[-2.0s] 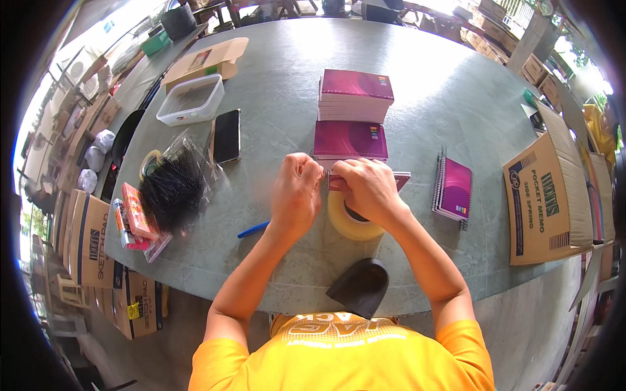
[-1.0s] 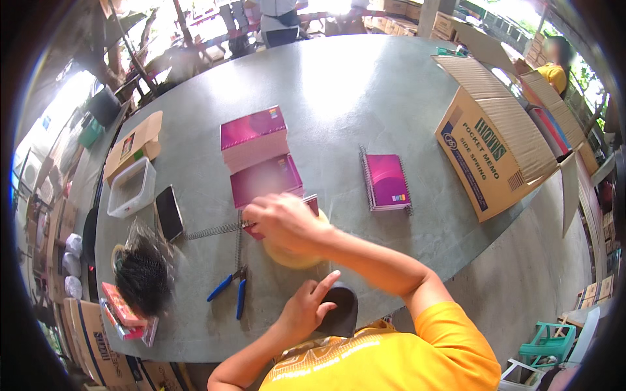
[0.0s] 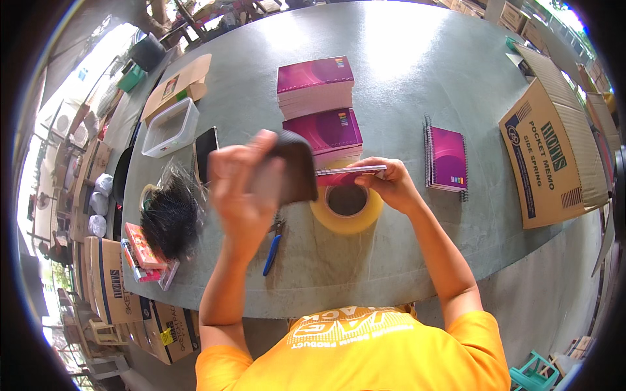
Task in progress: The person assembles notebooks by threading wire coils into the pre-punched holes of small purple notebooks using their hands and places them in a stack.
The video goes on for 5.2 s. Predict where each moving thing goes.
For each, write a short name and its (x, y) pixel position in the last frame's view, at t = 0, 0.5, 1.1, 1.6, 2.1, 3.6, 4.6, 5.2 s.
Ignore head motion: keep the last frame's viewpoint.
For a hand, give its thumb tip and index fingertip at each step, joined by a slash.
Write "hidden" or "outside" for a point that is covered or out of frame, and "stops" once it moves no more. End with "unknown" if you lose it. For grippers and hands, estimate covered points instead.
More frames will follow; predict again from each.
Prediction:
black rubber pad: (289, 169) (314, 165) (361, 234) (365, 270) stops
small purple notebook: (347, 175) (350, 177) (346, 184) (346, 175) (353, 175) (443, 149) (452, 158) (449, 160)
black wire coil: hidden hidden (320, 185) (347, 173) (367, 174) (468, 156) (469, 163) (467, 165)
left hand: (278, 164)/(270, 138) (330, 191)/(339, 170) (355, 216)/(359, 195) (341, 179)/(334, 163) (358, 182)/(354, 162) (442, 294)/(432, 265) outside (391, 265)/(387, 254)
right hand: (356, 180)/(348, 169) (355, 182)/(345, 172) (354, 187)/(345, 177) (357, 181)/(347, 168) (365, 186)/(363, 177) (446, 133)/(446, 124) (464, 154)/(473, 146) (325, 155)/(317, 141)

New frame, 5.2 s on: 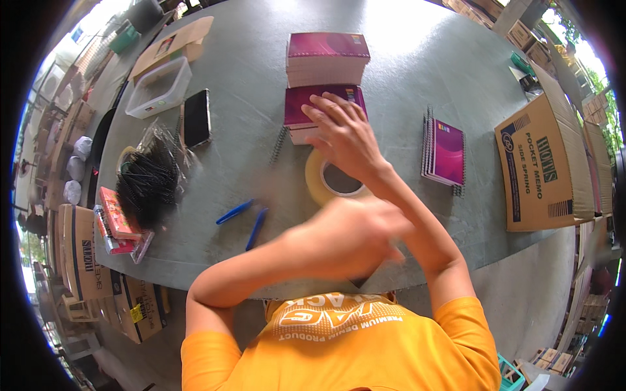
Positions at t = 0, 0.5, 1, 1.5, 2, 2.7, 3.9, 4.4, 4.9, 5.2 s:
black rubber pad: (362, 279) (362, 279) (362, 279) (362, 279) (362, 279) (367, 257) (333, 144) (361, 154) (356, 263) (349, 259)
small purple notebook: (325, 105) (346, 133) (347, 142) (345, 146) (350, 145) (347, 149) (362, 155) (380, 156) (359, 155) (380, 157)
black wire coil: (279, 147) (275, 139) (254, 153) (299, 143) (296, 144) (258, 138) hidden hidden (357, 149) (384, 153)
left hand: (390, 249)/(387, 237) (273, 143)/(265, 140) (256, 144)/(263, 144) (293, 148)/(293, 149) (297, 143)/(291, 143) (360, 250)/(361, 221) (309, 138)/(316, 106) (340, 146)/(355, 122) (360, 246)/(369, 226) (363, 166)/(368, 141)
right hand: (325, 129)/(319, 114) (354, 137)/(337, 124) (342, 141)/(330, 132) (324, 144)/(319, 135) (328, 149)/(325, 143) (317, 152)/(316, 137) (356, 162)/(351, 150) (359, 162)/(352, 149) (358, 161)/(352, 145) (372, 159)/(367, 142)

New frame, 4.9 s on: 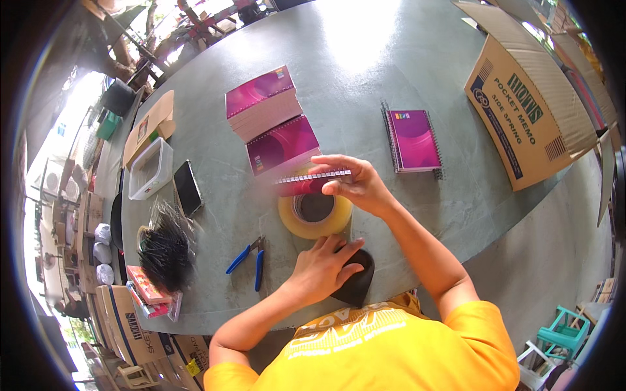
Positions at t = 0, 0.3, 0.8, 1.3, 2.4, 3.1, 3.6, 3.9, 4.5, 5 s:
small purple notebook: (313, 182) (324, 180) (339, 182) (336, 189) (416, 136) stops
small purple notebook: (283, 145) (283, 145) (283, 145) (283, 145) (283, 145) (283, 145) (289, 145) (270, 167) (299, 222) (317, 191)
black wire coil: (308, 178) (327, 174) hidden hidden (395, 135) stops
left hand: (353, 260)/(356, 239) (321, 190)/(316, 166) (343, 185)/(347, 173) (340, 189)/(339, 179) unknown
right hand: (323, 184)/(314, 171) (335, 178)/(324, 164) (339, 188)/(332, 179) (337, 193)/(331, 184) (400, 172)/(413, 145) (392, 109)/(395, 85) (288, 169)/(279, 156) (288, 172)/(276, 160) (303, 231)/(296, 217) (310, 205)/(310, 198)

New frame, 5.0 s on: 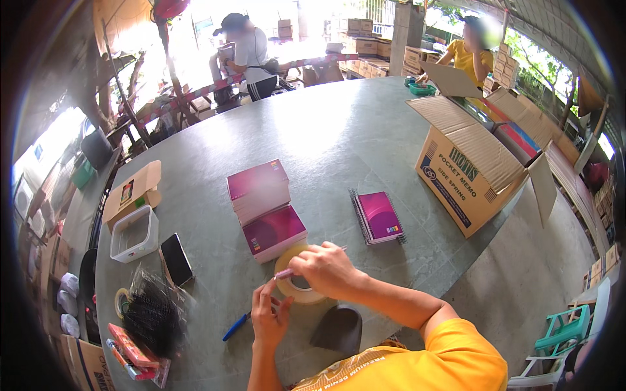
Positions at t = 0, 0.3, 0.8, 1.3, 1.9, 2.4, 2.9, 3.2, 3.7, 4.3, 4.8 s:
small purple notebook: (305, 264) (310, 258) (309, 262) (306, 256) (304, 251) (303, 242) (304, 244) (306, 243) (304, 245) (297, 247) (298, 249)
black wire coil: hidden hidden hidden hidden hidden hidden (240, 267) (240, 270) (232, 253) (258, 261) (260, 256)
left hand: (287, 296)/(277, 283) (206, 287)/(202, 283) (166, 295)/(164, 292) (156, 288)/(154, 290) (172, 262)/(167, 260) (251, 250)/(251, 245) (242, 267)/(239, 257) (254, 276)/(246, 265) (239, 264)/(234, 257) (259, 267)/(258, 254) (259, 261)/(254, 256)
right hand: (300, 275)/(300, 270) (304, 260)/(301, 257) (300, 266)/(298, 264) (298, 260)/(296, 258) (284, 259)/(289, 254) (282, 251)/(276, 245) (267, 258)/(283, 252) (273, 258)/(283, 253) (281, 251)/(276, 248) (271, 253)/(270, 248) (276, 257)/(269, 254)

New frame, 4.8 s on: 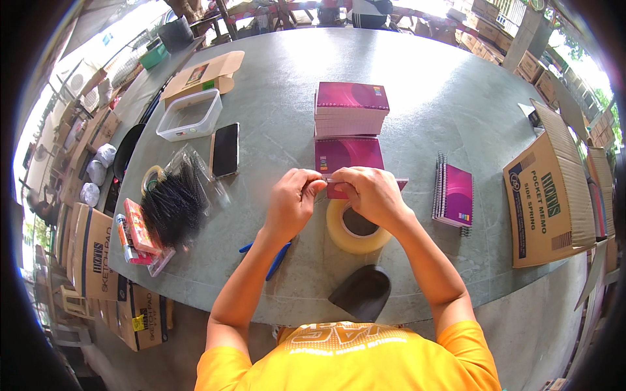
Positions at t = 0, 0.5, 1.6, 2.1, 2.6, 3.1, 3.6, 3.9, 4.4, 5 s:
black rubber pad: (362, 292) (362, 292) (321, 182) (336, 178) (359, 181) (374, 279) (372, 197) (368, 294) (364, 290) (364, 290)
small purple notebook: (367, 188) (363, 183) (371, 193) (372, 196) (376, 195) (368, 189) (388, 194) (362, 192) (377, 191) (381, 195)
black wire coil: (324, 178) (313, 184) hidden hidden hidden (357, 183) (356, 185) (355, 186) (380, 190) (392, 195)
left hand: (321, 183)/(317, 176) (306, 192)/(306, 181) (310, 182)/(318, 158) (317, 169)/(325, 143) (346, 176)/(357, 150) (378, 267)/(382, 252) (356, 187)/(368, 166) (368, 286)/(371, 269) (362, 195)/(365, 179) (378, 201)/(376, 188)
right hand: (340, 186)/(334, 180) (327, 186)/(331, 172) (376, 196)/(373, 187) (369, 202)/(365, 193) (366, 202)/(357, 189) (371, 197)/(368, 183) (369, 201)/(359, 189) (364, 197)/(357, 184) (390, 192)/(384, 183) (383, 205)/(385, 195)

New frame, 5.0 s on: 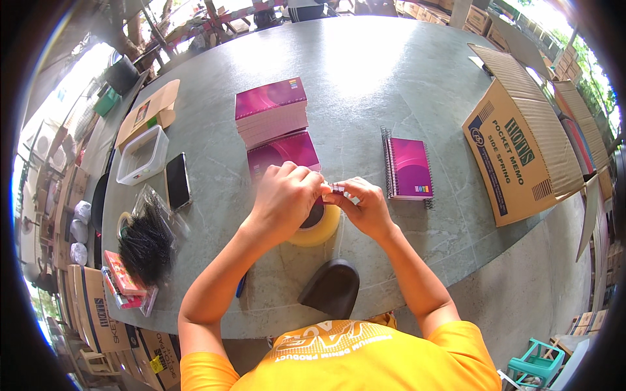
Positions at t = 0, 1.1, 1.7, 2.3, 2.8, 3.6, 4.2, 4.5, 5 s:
small purple notebook: (318, 192) (320, 189) (407, 167) stops
small purple notebook: (283, 154) (283, 154) (283, 154) (283, 154) (266, 160) (289, 194) (264, 196) (246, 214) (262, 208)
black wire coil: (330, 189) (329, 186) (429, 167) stops
left hand: (318, 197)/(313, 186) (319, 195)/(319, 186) (321, 219)/(317, 191) (309, 227)/(308, 210) (277, 234)/(275, 229) (287, 207)/(284, 198) (293, 206)/(289, 196) (183, 203)/(184, 201) (165, 206)/(161, 207)
right hand: (327, 199)/(328, 188) (334, 189)/(343, 188) (429, 160)/(429, 150) (427, 160)/(432, 152) (284, 174)/(275, 165) (319, 195)/(317, 176) (281, 212)/(275, 185) (281, 209)/(284, 201) (294, 197)/(300, 192)

